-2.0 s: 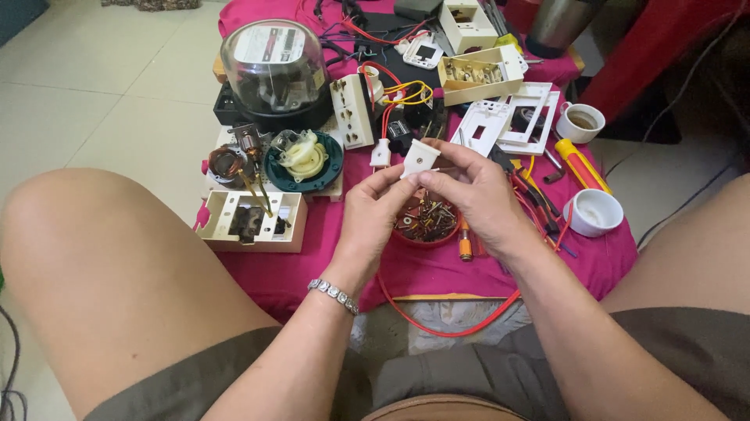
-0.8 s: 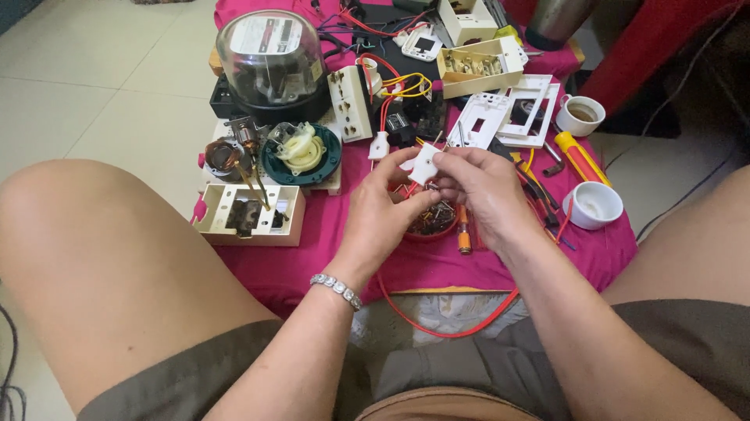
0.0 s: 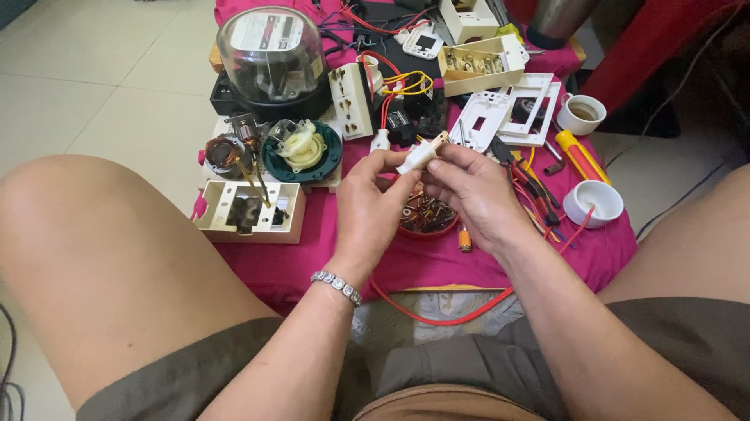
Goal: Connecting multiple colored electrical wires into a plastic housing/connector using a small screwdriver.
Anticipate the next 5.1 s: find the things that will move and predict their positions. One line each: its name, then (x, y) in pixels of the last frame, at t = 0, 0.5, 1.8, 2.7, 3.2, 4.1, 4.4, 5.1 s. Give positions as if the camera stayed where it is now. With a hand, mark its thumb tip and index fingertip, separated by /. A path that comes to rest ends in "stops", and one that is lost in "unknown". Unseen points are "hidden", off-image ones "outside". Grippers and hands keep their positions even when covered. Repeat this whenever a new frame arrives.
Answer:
white two-pin plug: (418, 156) (403, 149) (381, 161) (371, 167) (370, 168) (371, 169) (361, 168) (362, 168)
red electrical cord: (441, 323) (417, 335) (380, 319) stops
left hand: (417, 175)/(410, 157) (394, 159)/(391, 149) (391, 170)/(380, 171) (376, 176)/(369, 177) (375, 177)/(369, 177) stops
right hand: (425, 162)/(423, 146) (432, 157)/(430, 134) (452, 169)/(451, 159) (432, 201)/(423, 195) (435, 199)/(426, 193) (418, 202)/(398, 208) (425, 201)/(404, 199) (422, 192)/(399, 196)

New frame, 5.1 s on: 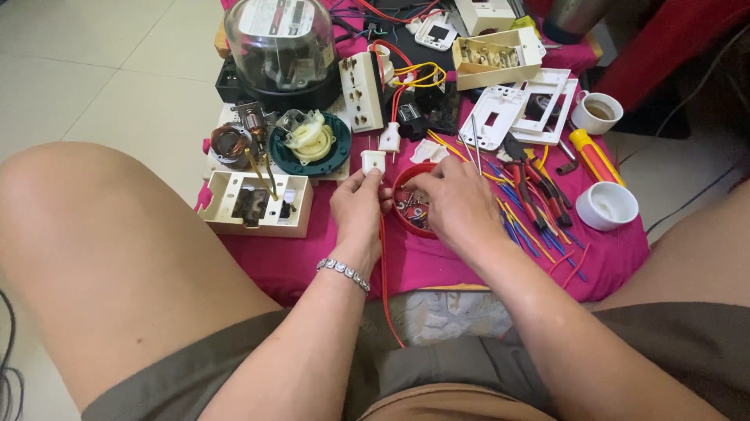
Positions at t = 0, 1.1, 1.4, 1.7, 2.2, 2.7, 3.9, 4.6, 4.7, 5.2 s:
white two-pin plug: (373, 163) (381, 160) (397, 155) (399, 156) (415, 152) (381, 155) stops
long red-handled screwdriver: (478, 158) (478, 158) (478, 158) (478, 158) (478, 158) (478, 158) (527, 195) (592, 210) (609, 228) (573, 222)
left hand: (380, 171)/(374, 171) (385, 171)/(380, 170) (404, 163)/(397, 160) (405, 166)/(403, 164) (415, 168)/(412, 163) (382, 166)/(377, 159) stops
right hand: (434, 190)/(410, 192) (411, 167)/(420, 162) (409, 158)/(417, 155) (409, 159)/(417, 155) (414, 151)/(437, 144) (526, 215)/(519, 212) (494, 205)/(495, 220) (522, 217)/(525, 202) (513, 236)/(518, 203) (501, 233)/(494, 209)

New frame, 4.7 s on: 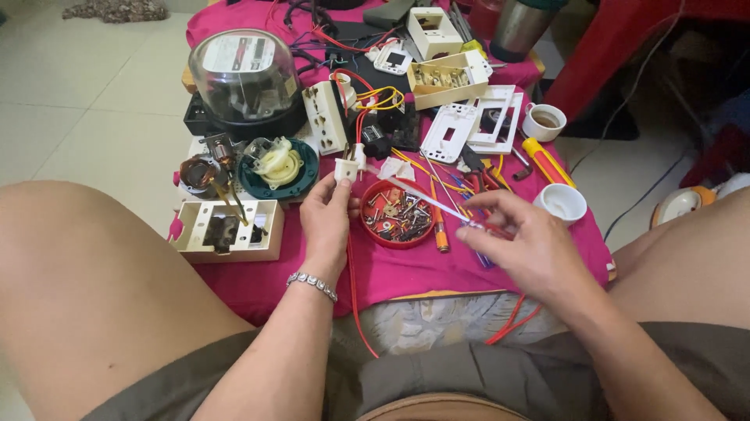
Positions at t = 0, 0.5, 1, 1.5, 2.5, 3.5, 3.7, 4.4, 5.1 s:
long red-handled screwdriver: (459, 216) (444, 217) stops
right hand: (465, 239)/(467, 208) (455, 238)/(447, 216) (453, 236)/(449, 215) (450, 236)/(448, 217) (461, 228)/(462, 236) (462, 226)/(458, 236) (450, 235)/(461, 217) (461, 230)/(464, 221) (463, 231)/(461, 229)

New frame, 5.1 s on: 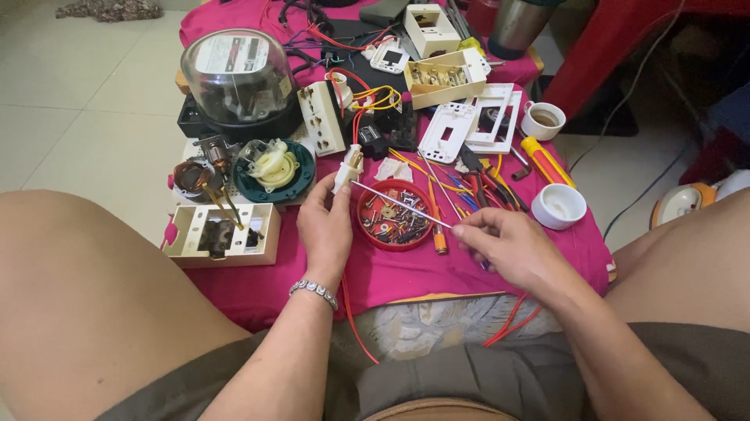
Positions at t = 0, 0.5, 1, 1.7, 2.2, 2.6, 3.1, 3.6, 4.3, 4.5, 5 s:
white two-pin plug: (346, 175) (347, 174) (349, 171) (350, 169) (346, 166) (349, 166) (350, 168) (350, 166) (315, 156) (311, 138) (334, 158)
red electrical cord: (353, 329) (352, 329) (352, 329) (349, 328) (349, 328) (349, 328) (346, 329) (345, 332) (353, 329) (365, 326) (377, 341)
long red-handled screwdriver: (443, 225) (440, 226) (434, 234) (433, 231) (431, 230) (430, 233) (422, 240) (425, 242) (431, 227) (422, 239) (424, 236)
left hand: (346, 189)/(341, 173) (345, 189)/(343, 172) (344, 187)/(341, 170) (344, 184)/(343, 167) (343, 180)/(340, 164) (343, 180)/(341, 165) (340, 184)/(342, 169) (340, 179)/(343, 163) (327, 155)/(298, 150) (323, 147)/(305, 136) (321, 179)/(348, 154)
right hand: (461, 234)/(459, 232) (447, 241)/(434, 222) (445, 235)/(428, 230) (444, 243)/(432, 232) (439, 243)/(427, 227) (442, 238)/(427, 231) (429, 253)/(410, 229) (435, 240)/(416, 227) (415, 244)/(410, 237) (390, 267)/(392, 243) (398, 258)/(401, 241)

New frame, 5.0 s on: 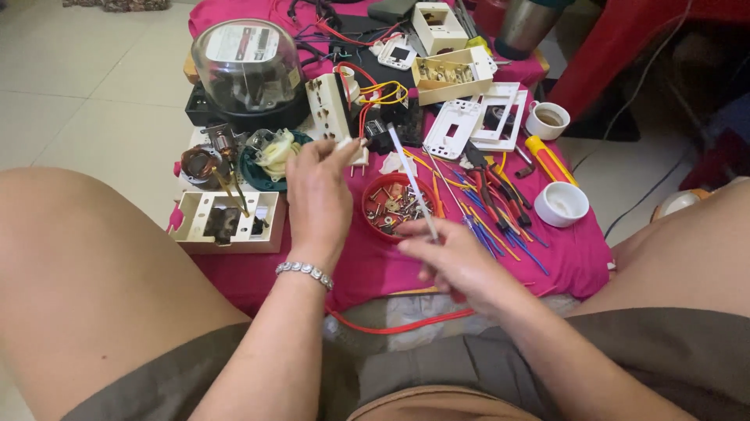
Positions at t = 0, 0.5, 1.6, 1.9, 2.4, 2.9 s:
white two-pin plug: (345, 147) (335, 170) stops
red electrical cord: (381, 331) (403, 341) (274, 279) stops
long red-handled screwdriver: (431, 227) (551, 172) (487, 193) (468, 216) (455, 224) (455, 224)
left hand: (330, 169)/(357, 145) (472, 246)/(469, 244) (409, 181)/(407, 183) (384, 167)/(383, 172) (397, 175)/(396, 172) (395, 180)/(396, 176)
right hand: (405, 249)/(407, 233) (511, 180)/(514, 172) (479, 211)/(485, 193) (464, 229)/(467, 205) (445, 147)/(441, 144) (431, 174)/(431, 167)

